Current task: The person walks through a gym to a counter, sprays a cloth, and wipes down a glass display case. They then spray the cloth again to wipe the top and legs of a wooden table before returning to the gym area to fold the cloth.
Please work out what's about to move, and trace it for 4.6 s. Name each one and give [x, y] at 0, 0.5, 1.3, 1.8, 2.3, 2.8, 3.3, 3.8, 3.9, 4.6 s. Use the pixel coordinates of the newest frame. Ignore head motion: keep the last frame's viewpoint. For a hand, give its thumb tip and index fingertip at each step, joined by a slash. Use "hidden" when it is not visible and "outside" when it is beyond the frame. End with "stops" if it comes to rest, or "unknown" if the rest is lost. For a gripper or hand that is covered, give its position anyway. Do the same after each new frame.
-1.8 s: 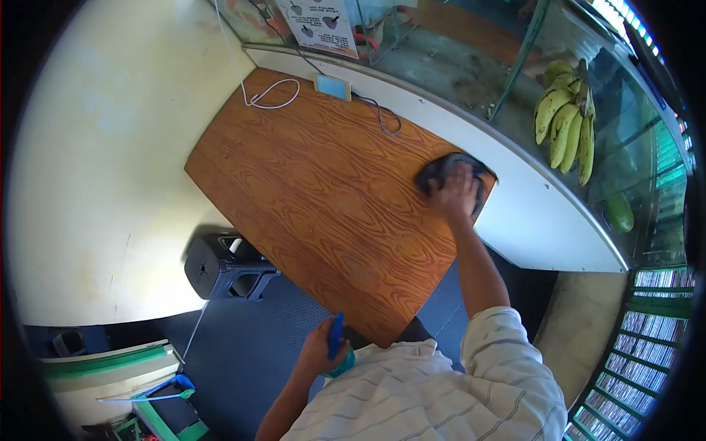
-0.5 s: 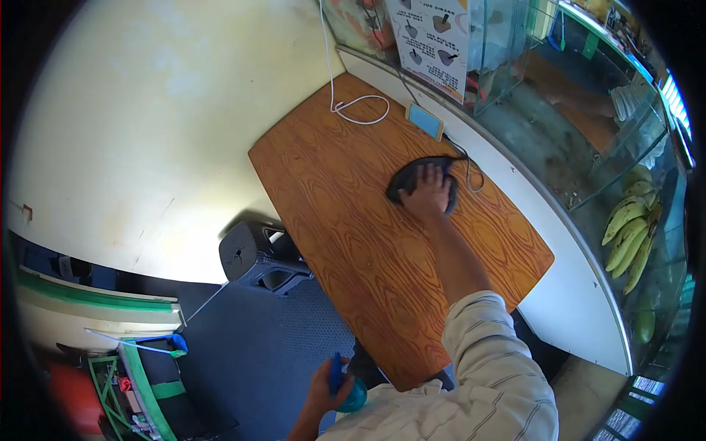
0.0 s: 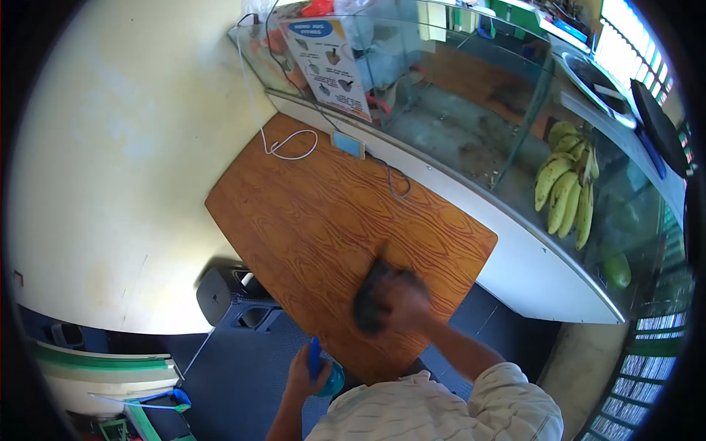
dark grey and blue cloth: [375, 295] [385, 340] [373, 376] [332, 350] [255, 268] [274, 257] [357, 225] [302, 183] [336, 192] [308, 142]
blue spray bottle: [323, 369] [365, 386] [375, 438] [351, 434] [265, 400] [225, 318] [211, 244] [205, 201] [210, 194] [212, 183]
left hand: [328, 364]/[321, 348] [374, 382]/[370, 363] [377, 431]/[366, 419] [351, 427]/[337, 416] [267, 397]/[260, 383] [227, 315]/[227, 299] [215, 241]/[219, 228] [209, 200]/[218, 188] [217, 194]/[224, 177] [216, 182]/[225, 170]
right hand: [381, 317]/[380, 288] [378, 369]/[374, 341] [370, 403]/[366, 383] [338, 367]/[331, 342] [262, 283]/[259, 261] [266, 268]/[281, 246] [349, 216]/[378, 222] [295, 183]/[317, 177] [326, 182]/[348, 188] [302, 138]/[322, 134]

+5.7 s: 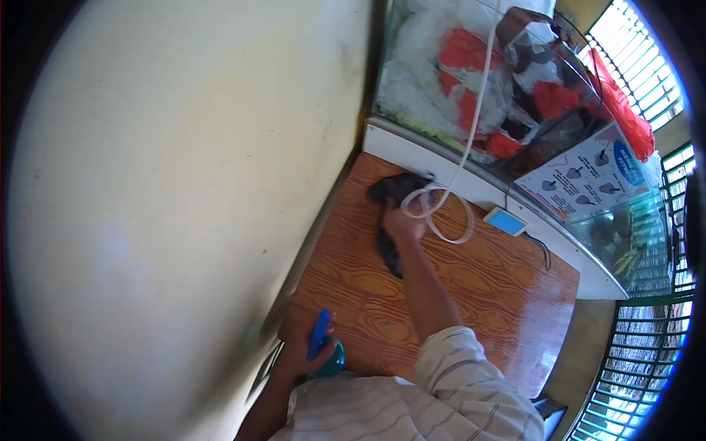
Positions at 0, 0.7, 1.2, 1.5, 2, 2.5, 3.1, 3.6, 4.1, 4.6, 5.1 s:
dark grey and blue cloth: [393, 204] [298, 323] [318, 309] [300, 337] [351, 345] [397, 366] [486, 420] outside outside outside outside
blue spray bottle: [325, 347] [299, 373] [280, 405] [280, 399] [325, 398] [352, 423] [425, 440] outside outside outside outside
left hand: [332, 348]/[330, 319] [306, 369]/[303, 343] [283, 398]/[273, 376] [284, 393]/[278, 371] [332, 394]/[336, 375] [359, 417]/[362, 402] [431, 438]/[444, 426] outside outside outside outside
right hand: [392, 200]/[423, 191] [294, 345]/[284, 318] [283, 328]/[291, 318] [308, 349]/[306, 327] [348, 371]/[347, 348] [392, 388]/[393, 375] [490, 422]/[494, 418] outside outside outside outside

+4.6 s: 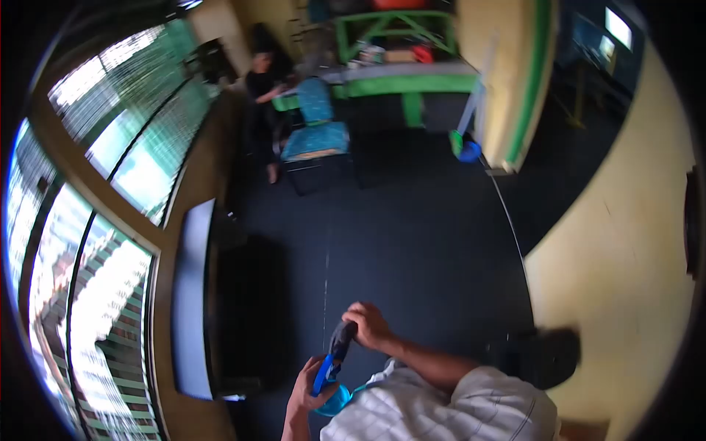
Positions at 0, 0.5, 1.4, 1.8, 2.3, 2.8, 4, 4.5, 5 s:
dark grey and blue cloth: [343, 336] [422, 357] outside outside outside outside outside [588, 429] [545, 422]
blue spray bottle: [330, 389] [390, 383] outside outside outside outside outside [525, 434] [524, 432]
left hand: [337, 388]/[337, 365] [386, 391]/[411, 388] outside outside outside outside outside [524, 435]/[535, 431] [521, 433]/[533, 429]
right hand: [352, 326]/[345, 318] [440, 354]/[434, 344] outside outside outside outside outside [586, 429]/[593, 433] [541, 422]/[548, 423]

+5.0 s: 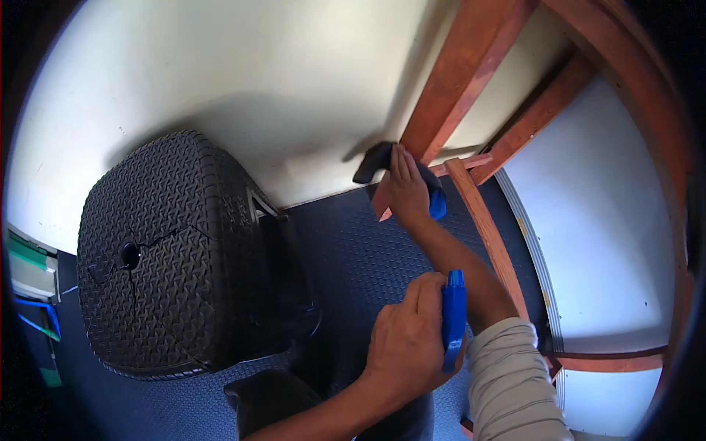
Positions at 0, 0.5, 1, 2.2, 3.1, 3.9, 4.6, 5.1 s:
dark grey and blue cloth: [395, 171] [373, 214] [482, 44] [534, 44] hidden [465, 423] [522, 412] [537, 396]
blue spray bottle: [452, 322] [415, 323] [439, 333] [443, 345] outside [472, 433] [486, 440] [460, 415]
left hand: [454, 327]/[439, 275] [422, 329]/[405, 276] [446, 345]/[435, 290] [450, 342]/[453, 299] outside/[519, 433] [469, 439]/[491, 419] outside/[505, 422] [464, 415]/[485, 382]
right hand: [393, 186]/[397, 160] [379, 236]/[377, 227] [521, 23]/[532, 13] [538, 46]/[543, 33] unknown

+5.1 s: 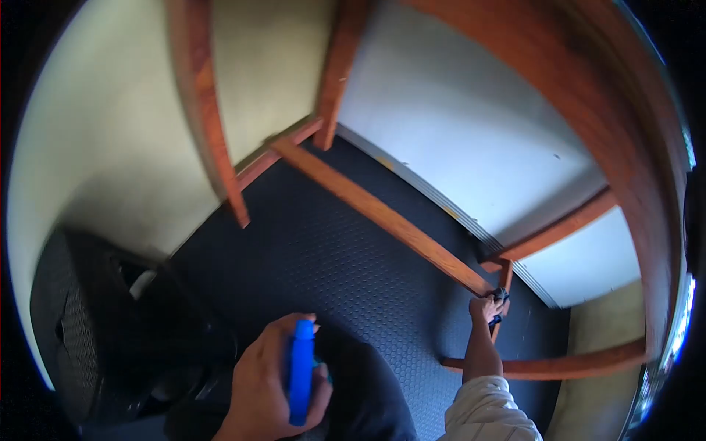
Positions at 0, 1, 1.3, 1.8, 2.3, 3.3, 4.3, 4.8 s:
dark grey and blue cloth: [499, 302] [254, 186] [307, 294] [296, 347] hidden hidden hidden hidden
blue spray bottle: [302, 372] [273, 327] [269, 331] [280, 401] hidden hidden hidden hidden
left hand: [317, 371]/[305, 326] [275, 337]/[256, 292] [282, 345]/[256, 297] [300, 412]/[274, 365] unknown
right hand: [478, 303]/[491, 295] [260, 189]/[256, 180] [323, 312]/[318, 306] [323, 351]/[316, 352] unknown

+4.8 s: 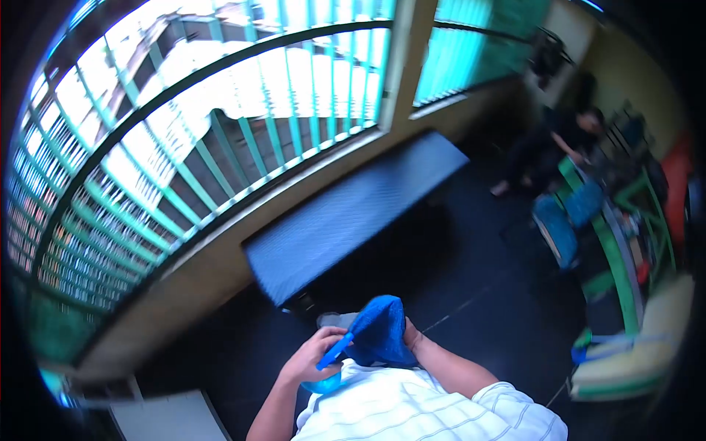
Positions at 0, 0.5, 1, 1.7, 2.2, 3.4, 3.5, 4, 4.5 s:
dark grey and blue cloth: [377, 331] [461, 263] [504, 254] [549, 284] [602, 304] [614, 410] [611, 411] [613, 423] hidden
blue spray bottle: [328, 366] [423, 267] [484, 221] [557, 246] [594, 283] [620, 386] [618, 389] [624, 410] hidden
left hand: [341, 370]/[352, 346] [430, 273]/[439, 253] [488, 224]/[493, 215] [556, 252]/[565, 249] [595, 288]/[598, 289] [618, 390]/[620, 391] [617, 394]/[618, 395] [623, 413]/[624, 414] unknown
right hand: [374, 313]/[362, 316] [466, 260]/[460, 254] [507, 258]/[504, 253] [552, 288]/[551, 293] [604, 305]/[600, 311] [616, 411]/[611, 413] [613, 412]/[609, 413] [615, 425]/[610, 427] unknown

